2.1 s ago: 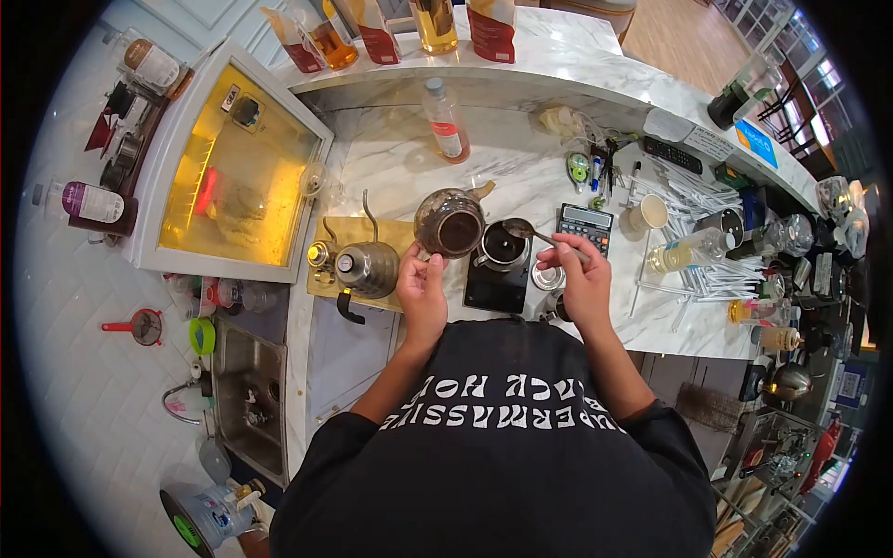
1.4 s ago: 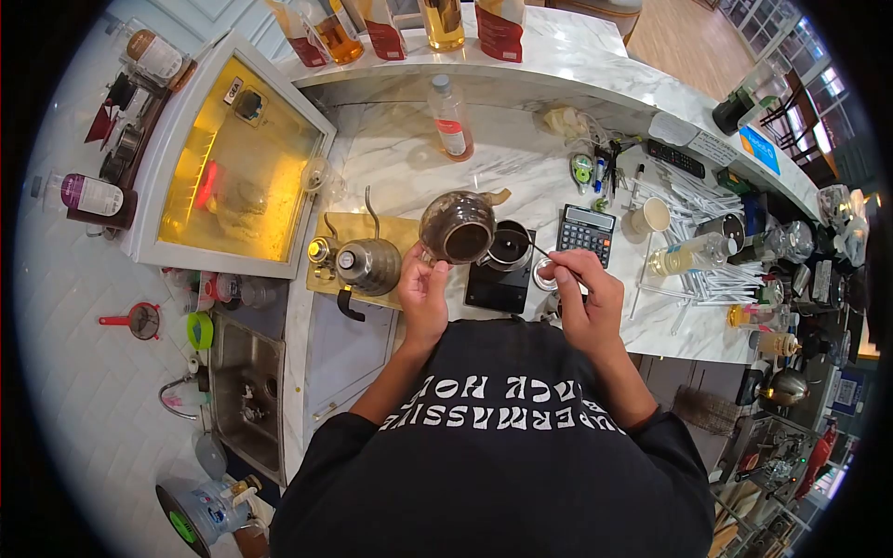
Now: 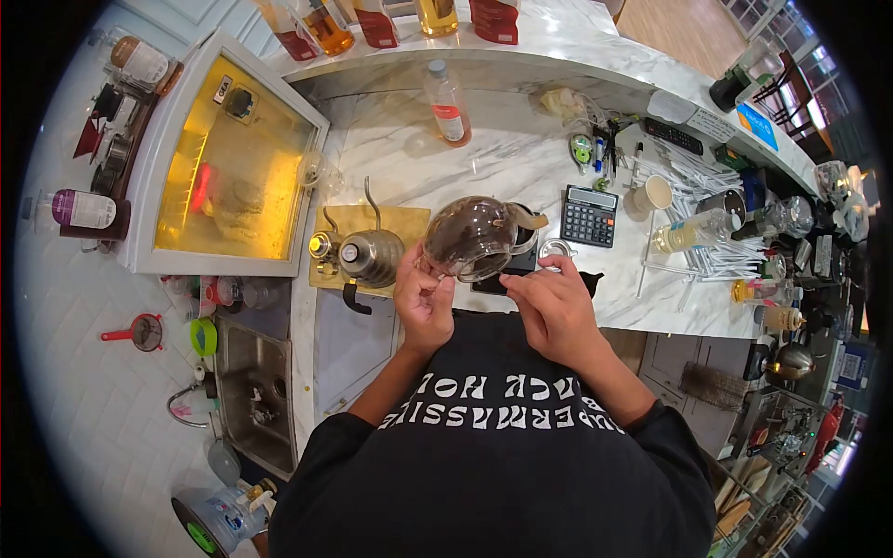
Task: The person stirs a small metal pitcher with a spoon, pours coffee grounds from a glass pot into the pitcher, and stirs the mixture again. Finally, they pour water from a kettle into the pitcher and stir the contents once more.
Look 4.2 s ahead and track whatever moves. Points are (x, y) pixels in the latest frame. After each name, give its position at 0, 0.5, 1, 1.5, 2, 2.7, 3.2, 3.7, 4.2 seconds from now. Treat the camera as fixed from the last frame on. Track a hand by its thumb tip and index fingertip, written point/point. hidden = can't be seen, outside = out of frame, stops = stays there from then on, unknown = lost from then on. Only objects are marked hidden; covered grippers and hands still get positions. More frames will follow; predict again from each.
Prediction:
glass teapot with coffee grounds: (470, 239) (447, 221) (444, 212) (426, 212) (427, 221) (438, 211) (434, 200) (435, 191) (444, 201)
metal spoon: (495, 276) (467, 256) (461, 243) (435, 244) (429, 250) (473, 233) (544, 225) (529, 228) (503, 248)
left hand: (447, 275)/(439, 284) (422, 259)/(414, 269) (418, 247)/(408, 256) (402, 247)/(392, 256) (404, 255)/(390, 263) (418, 243)/(408, 253) (413, 225)/(411, 237) (414, 219)/(411, 231) (415, 228)/(411, 239)
right hand: (515, 292)/(504, 277) (489, 278)/(474, 262) (484, 268)/(467, 250) (458, 264)/(442, 247) (443, 269)/(434, 255) (493, 230)/(481, 225) (572, 236)/(562, 226) (532, 241)/(529, 224) (522, 255)/(520, 242)

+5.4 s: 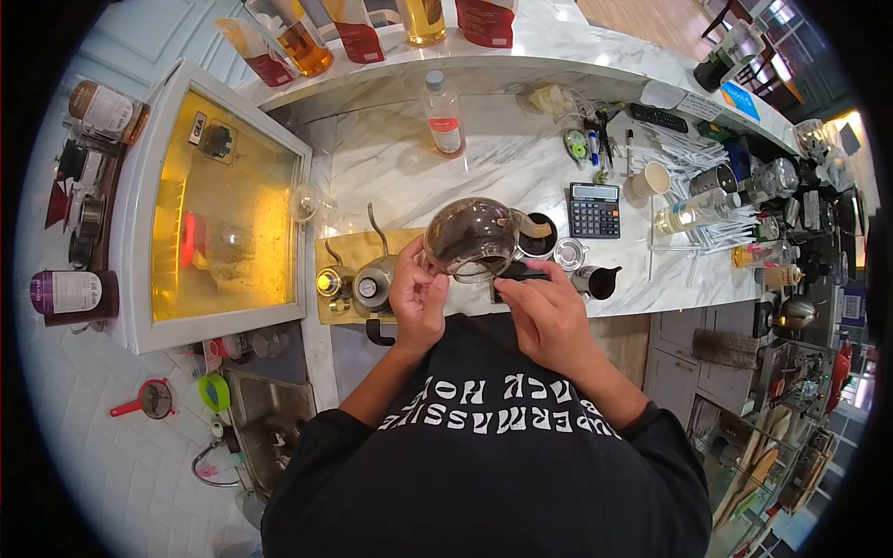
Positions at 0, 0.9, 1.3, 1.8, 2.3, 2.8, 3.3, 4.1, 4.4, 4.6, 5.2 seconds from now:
glass teapot with coffee grounds: (472, 239) (466, 237) (470, 240) (472, 242) (463, 236) (473, 230) (461, 219) (450, 222) (474, 233) (475, 242) (475, 249)
metal spoon: (490, 272) (486, 271) (489, 272) (492, 273) (489, 276) (514, 255) (552, 248) (568, 239) (520, 275) (501, 282) (492, 287)
left hand: (441, 274)/(432, 280) (438, 272)/(428, 282) (442, 274)/(432, 282) (445, 274)/(435, 282) (438, 274)/(430, 281) (451, 265)/(441, 276) (441, 254)/(436, 265) (425, 256)/(425, 269) (444, 270)/(438, 277) (442, 276)/(437, 282) (445, 285)/(437, 290)
right hand: (509, 297)/(500, 282) (508, 291)/(498, 278) (513, 292)/(501, 278) (506, 291)/(501, 276) (500, 286)/(494, 275) (532, 253)/(515, 248) (582, 254)/(565, 247) (580, 264)/(576, 250) (539, 298)/(534, 286) (520, 305)/(513, 292) (512, 308)/(502, 296)

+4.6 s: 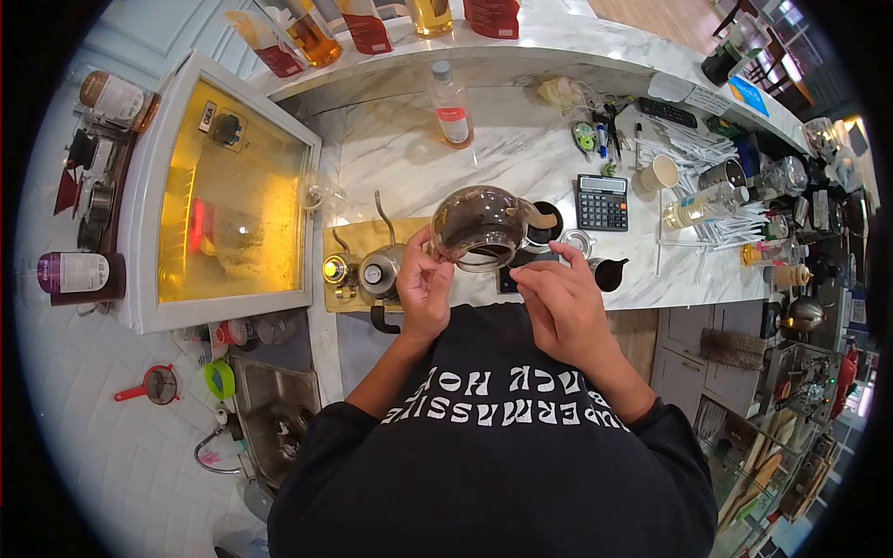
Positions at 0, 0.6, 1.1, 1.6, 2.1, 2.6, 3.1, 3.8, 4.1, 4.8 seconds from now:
glass teapot with coffee grounds: (479, 227) (478, 234) (479, 237) (480, 243) (486, 248) (504, 252) (521, 248) (516, 221) (527, 218) (487, 213)
metal spoon: (502, 265) (494, 272) (492, 277) (492, 284) (506, 291) (539, 294) (562, 289) (556, 252) (570, 238) (582, 219)
left hand: (445, 260)/(440, 267) (447, 269)/(440, 275) (448, 274)/(442, 279) (450, 279)/(443, 286) (453, 290)/(450, 296) (474, 295)/(472, 302) (496, 291)/(489, 296) (497, 264)/(488, 273) (508, 253)/(498, 264) (473, 247)/(475, 262)
right hand: (522, 289)/(514, 275) (514, 292)/(504, 279) (513, 298)/(502, 284) (512, 303)/(502, 291) (528, 311)/(513, 296) (555, 315)/(542, 300) (574, 304)/(566, 288) (567, 268)/(557, 256) (575, 235)/(556, 234) (607, 219)/(589, 217)

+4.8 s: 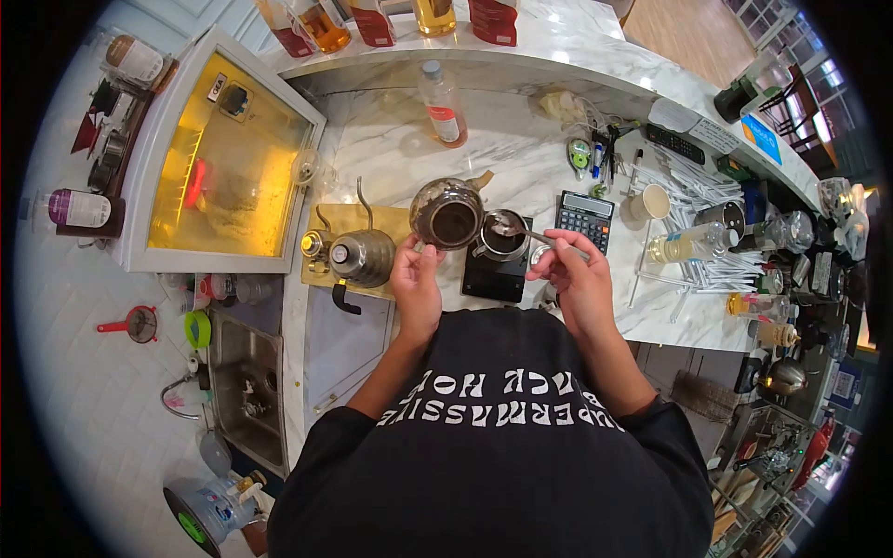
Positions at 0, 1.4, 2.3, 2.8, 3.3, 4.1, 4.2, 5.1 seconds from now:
glass teapot with coffee grounds: (446, 213) (462, 191) (493, 159) stops
metal spoon: (532, 233) (490, 195) (512, 148) (506, 144) stops
left hand: (428, 244)/(428, 258) (431, 213)/(433, 227) (471, 156)/(470, 168) (455, 161)/(451, 164) (406, 264)/(396, 248) (289, 318)/(286, 307) (281, 320)/(277, 310) (265, 331)/(264, 323)
right hand: (561, 237)/(543, 232) (506, 202)/(508, 175) (563, 209)/(566, 188) (563, 216)/(567, 191) (546, 254)/(553, 226) (331, 299)/(337, 290) (320, 296)/(328, 287) (316, 247)/(317, 267)

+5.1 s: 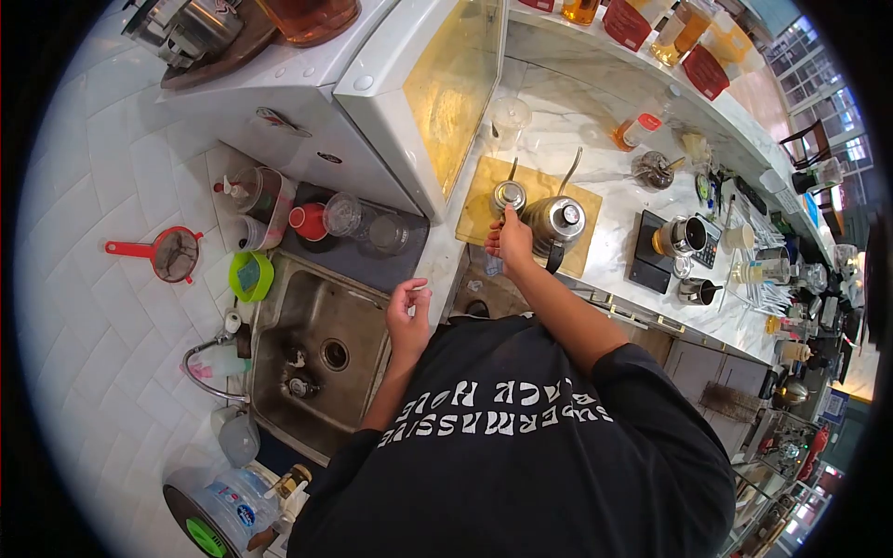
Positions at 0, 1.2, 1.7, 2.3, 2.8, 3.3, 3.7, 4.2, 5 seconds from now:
small steel gooseneck kettle: (509, 198) (717, 275) (733, 274) (735, 266) (741, 259) stops
left hand: (425, 288)/(422, 278) (643, 241)/(642, 230) (633, 232)/(631, 215) (627, 238)/(629, 217) stops
right hand: (508, 201)/(494, 223) (729, 288)/(719, 306) (742, 282)/(735, 302) (741, 272)/(741, 289) (746, 269)/(747, 283) (749, 267)/(751, 279) (753, 268)/(756, 283) (750, 269)/(752, 282) (747, 263)/(751, 278)

